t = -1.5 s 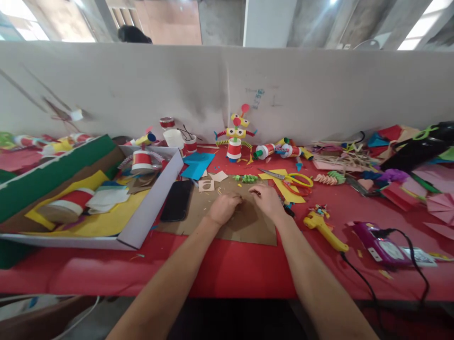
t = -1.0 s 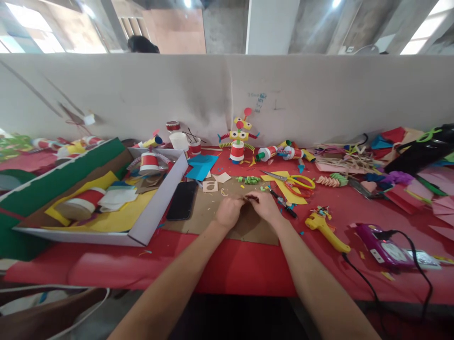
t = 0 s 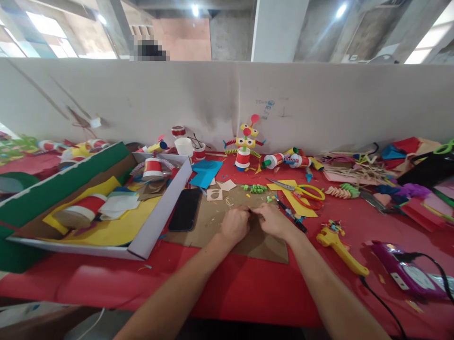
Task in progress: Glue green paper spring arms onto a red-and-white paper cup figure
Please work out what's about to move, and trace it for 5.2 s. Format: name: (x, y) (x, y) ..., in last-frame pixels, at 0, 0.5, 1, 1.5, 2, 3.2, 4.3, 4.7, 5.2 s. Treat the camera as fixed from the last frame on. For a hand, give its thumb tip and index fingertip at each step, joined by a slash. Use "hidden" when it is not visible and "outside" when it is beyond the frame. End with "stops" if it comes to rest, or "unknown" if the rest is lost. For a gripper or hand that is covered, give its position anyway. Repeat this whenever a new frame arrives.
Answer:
left hand: (245, 219)/(252, 219) (244, 220)/(250, 220) (241, 212)/(253, 213) (229, 207)/(240, 205) (230, 207)/(240, 205) (227, 205)/(235, 190) (236, 212)/(240, 196) (235, 213)/(238, 192) (245, 205)/(248, 194)
right hand: (262, 219)/(246, 212) (261, 219)/(248, 215) (259, 218)/(249, 199) (257, 218)/(247, 209) unknown

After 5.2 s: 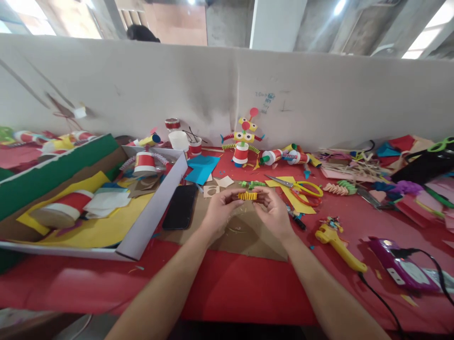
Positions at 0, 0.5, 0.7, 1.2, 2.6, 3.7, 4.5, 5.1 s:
left hand: (244, 202)/(247, 191) (245, 203)/(245, 186) (245, 202)/(246, 191) (246, 203)/(245, 190) (239, 193)/(248, 192) (246, 200)/(245, 200) (244, 198)/(241, 195) (242, 201)/(242, 195)
right hand: (254, 203)/(255, 189) (253, 201)/(253, 192) (253, 203)/(253, 193) (252, 203)/(251, 194) (248, 204)/(248, 197) (251, 203)/(250, 197) (258, 200)/(257, 193) (254, 202)/(253, 193)

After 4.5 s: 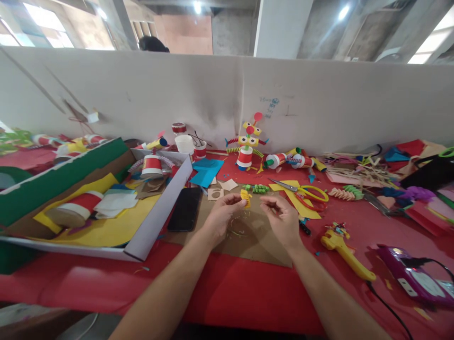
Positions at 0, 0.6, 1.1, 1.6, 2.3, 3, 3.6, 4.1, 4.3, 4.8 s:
yellow hot glue gun: (345, 252) (345, 252) (345, 252) (345, 252) (348, 245) (279, 214) stops
left hand: (248, 201)/(245, 199) (246, 205)/(247, 198) (253, 209)/(253, 199) (248, 201)/(245, 197) (239, 196)/(237, 194) (245, 200)/(243, 197) (247, 202)/(246, 198) stops
right hand: (262, 203)/(261, 196) (258, 205)/(257, 197) (256, 206)/(255, 199) (283, 203)/(278, 200) (346, 251)/(345, 244) (275, 220)/(272, 225) (272, 220)/(271, 225) (271, 220)/(278, 232) (271, 219)/(278, 232) (273, 220)/(282, 234)

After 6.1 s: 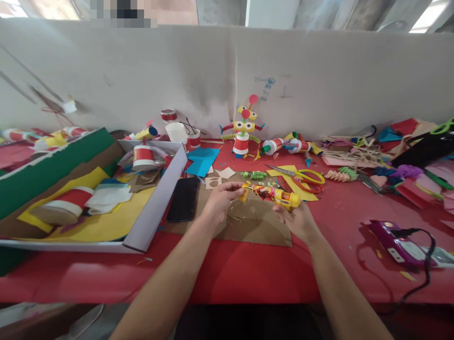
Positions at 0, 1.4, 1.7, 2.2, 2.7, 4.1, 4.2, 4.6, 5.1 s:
yellow hot glue gun: (282, 197) (279, 199) (281, 199) (281, 199) (310, 202) (340, 225) stops
left hand: (246, 191)/(244, 186) (250, 191)/(246, 187) (249, 190)/(245, 186) (248, 190)/(244, 185) (245, 188)/(242, 184) (251, 196)/(250, 186) (254, 201)/(253, 188) (253, 196)/(252, 187) (255, 196)/(252, 184)
right hand: (272, 204)/(283, 219) (271, 204)/(279, 218) (270, 205)/(284, 220) (272, 205)/(282, 219) (302, 209)/(311, 207) (252, 199)/(250, 191) (253, 197)/(253, 191) (254, 196)/(253, 190) (254, 193)/(255, 188)

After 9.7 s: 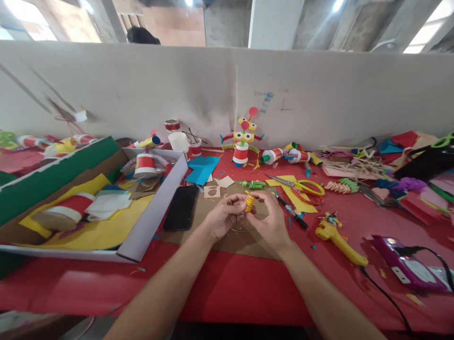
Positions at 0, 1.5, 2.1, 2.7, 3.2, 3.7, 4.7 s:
left hand: (248, 207)/(247, 200) (252, 205)/(248, 200) (251, 209)/(251, 200) (250, 209)/(254, 203) (248, 214)/(251, 213) (250, 206)/(252, 206) (247, 203)/(247, 208)
right hand: (251, 210)/(250, 195) (249, 208)/(246, 203) (250, 206)/(250, 202) (249, 210)/(249, 189) (246, 214)/(241, 206) (248, 206)/(246, 203) (250, 206)/(244, 203)

